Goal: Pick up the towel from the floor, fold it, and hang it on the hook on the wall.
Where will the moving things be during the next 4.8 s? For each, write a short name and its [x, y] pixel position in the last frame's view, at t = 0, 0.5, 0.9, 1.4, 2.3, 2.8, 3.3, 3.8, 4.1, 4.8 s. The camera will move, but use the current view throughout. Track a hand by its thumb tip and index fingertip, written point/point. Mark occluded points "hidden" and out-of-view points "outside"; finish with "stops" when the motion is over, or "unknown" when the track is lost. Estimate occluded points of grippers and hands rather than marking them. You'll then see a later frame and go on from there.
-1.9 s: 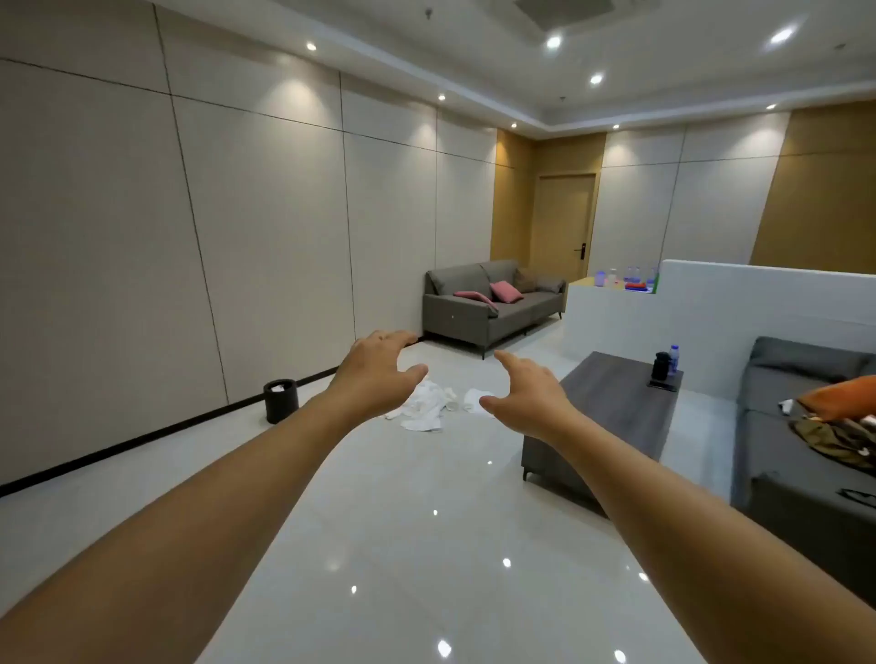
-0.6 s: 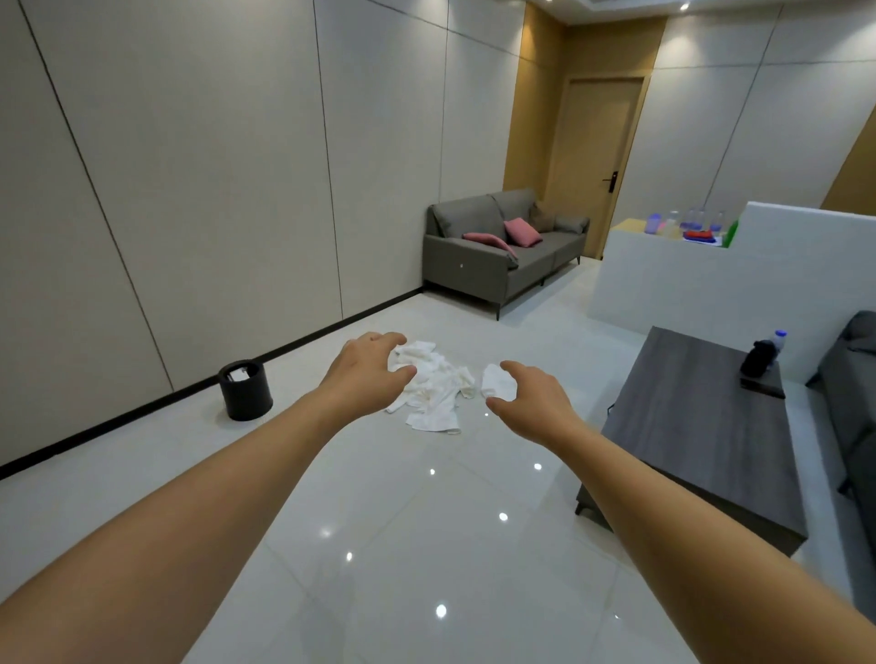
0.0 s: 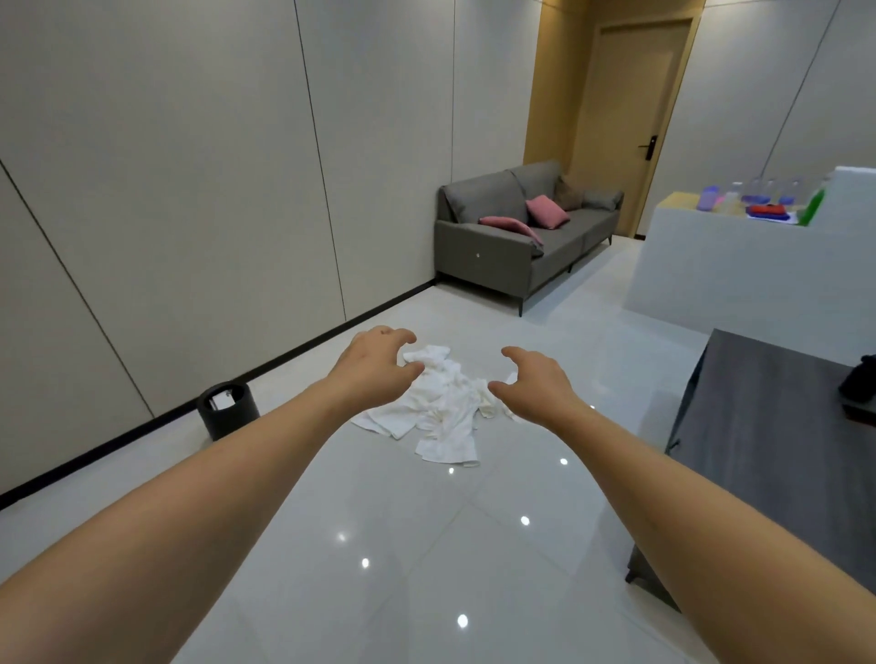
white towel: [452, 429] [452, 429] [452, 429] [452, 429] [452, 429] [455, 427] [458, 399] [481, 327] [507, 281] [590, 298]
left hand: [419, 359]/[412, 334] [418, 323]/[416, 312] [408, 307]/[406, 303] [437, 315]/[435, 314] [446, 402]/[444, 404] [439, 433]/[437, 435] [445, 396]/[443, 399] [487, 285]/[499, 279] [519, 239]/[523, 238] [614, 200]/[614, 197]
right hand: [493, 380]/[506, 345] [461, 340]/[472, 324] [444, 332]/[457, 327] [469, 332]/[479, 332] [467, 420]/[470, 426] [467, 447]/[468, 449] [468, 405]/[467, 407] [499, 284]/[499, 286] [511, 231]/[519, 240] [661, 254]/[667, 256]

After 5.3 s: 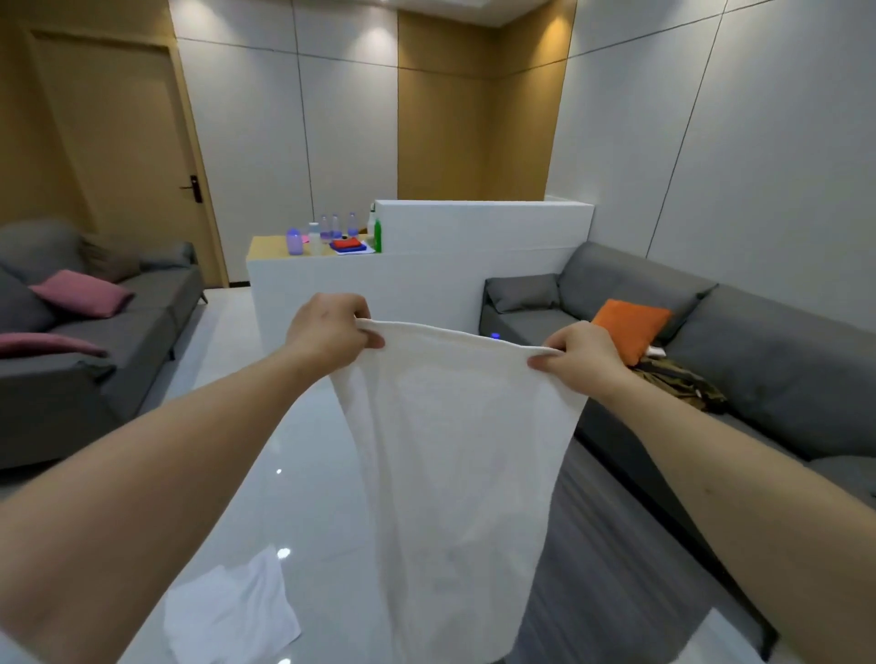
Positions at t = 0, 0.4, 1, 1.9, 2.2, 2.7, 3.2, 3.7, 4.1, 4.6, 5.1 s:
white towel: [458, 493] [447, 369] [470, 282] [580, 476] [602, 529] [562, 507] [542, 516] [535, 531] [549, 517] [522, 466] outside
left hand: [383, 335]/[370, 327] [386, 255]/[377, 264] [433, 210]/[428, 216] [549, 479]/[545, 491] [553, 515]/[551, 520] [500, 471]/[499, 476] [524, 544]/[521, 547] [551, 625]/[553, 616] [545, 570]/[546, 567] [472, 437]/[466, 434] unknown
right hand: [529, 359]/[539, 369] [491, 266]/[499, 274] [532, 229]/[531, 232] [651, 450]/[646, 451] [660, 479]/[658, 481] [590, 444]/[588, 447] [595, 517]/[591, 521] [613, 593]/[604, 591] [613, 548]/[598, 543] [548, 404]/[543, 407] [144, 614]/[125, 615]

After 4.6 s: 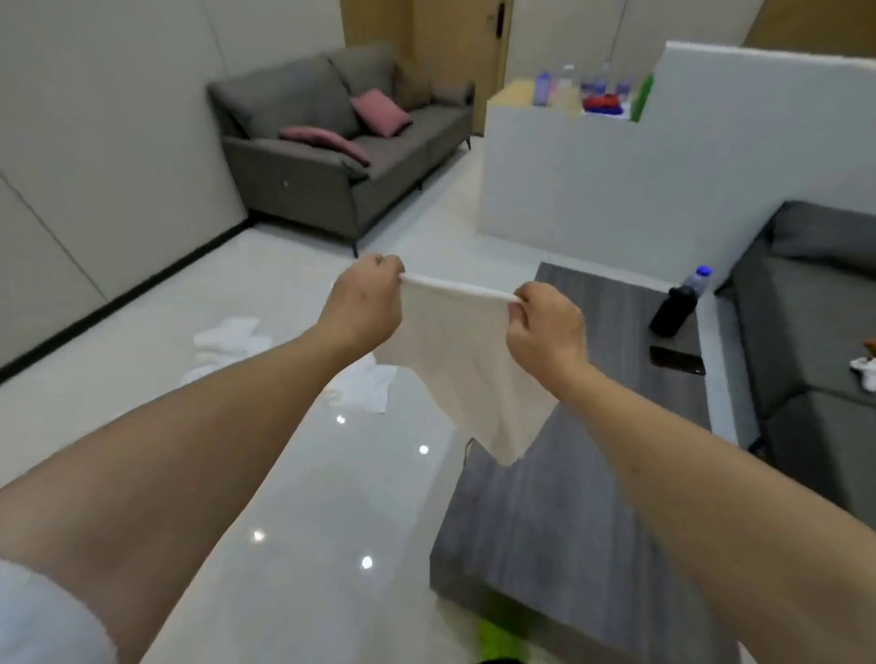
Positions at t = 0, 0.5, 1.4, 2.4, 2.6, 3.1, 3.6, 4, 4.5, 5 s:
white towel: [472, 359] outside hidden hidden hidden hidden hidden hidden hidden hidden
left hand: [386, 280]/[392, 279] outside unknown
right hand: [520, 305]/[518, 308] outside unknown

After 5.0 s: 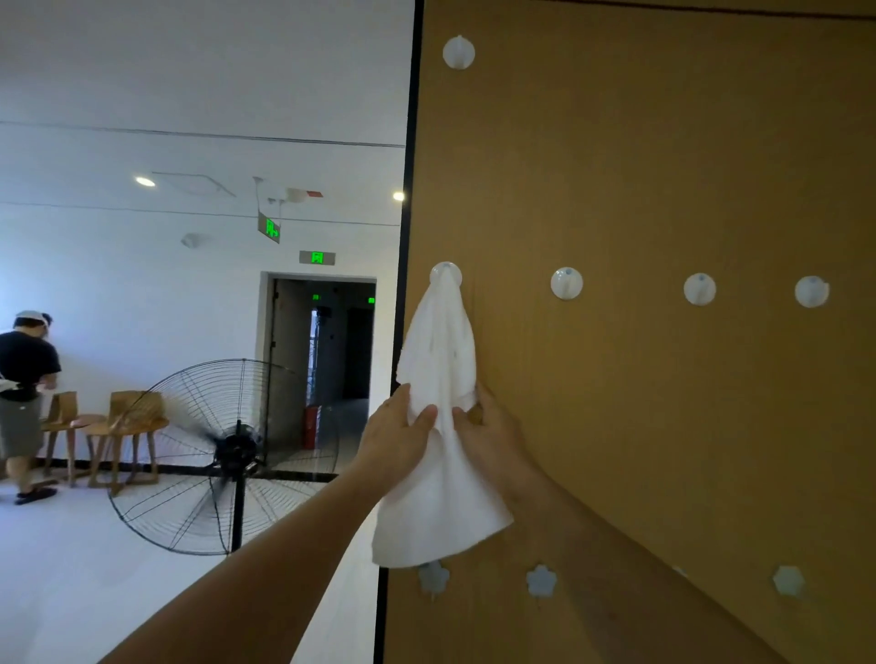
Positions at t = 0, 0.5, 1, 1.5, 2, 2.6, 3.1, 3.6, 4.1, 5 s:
white towel: [441, 431] [410, 412] [410, 412] hidden hidden hidden hidden hidden hidden hidden
left hand: [432, 403]/[416, 388] [424, 452]/[423, 420] unknown
right hand: [456, 400]/[466, 376] [460, 505]/[501, 459] unknown

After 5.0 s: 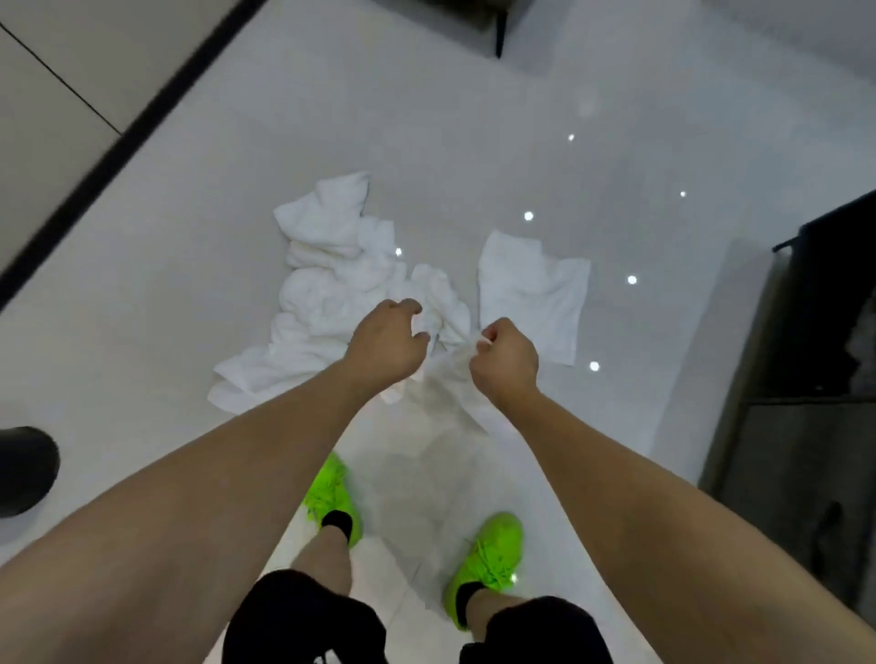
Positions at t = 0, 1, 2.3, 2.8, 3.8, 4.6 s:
white towel: [445, 397] hidden hidden hidden outside outside

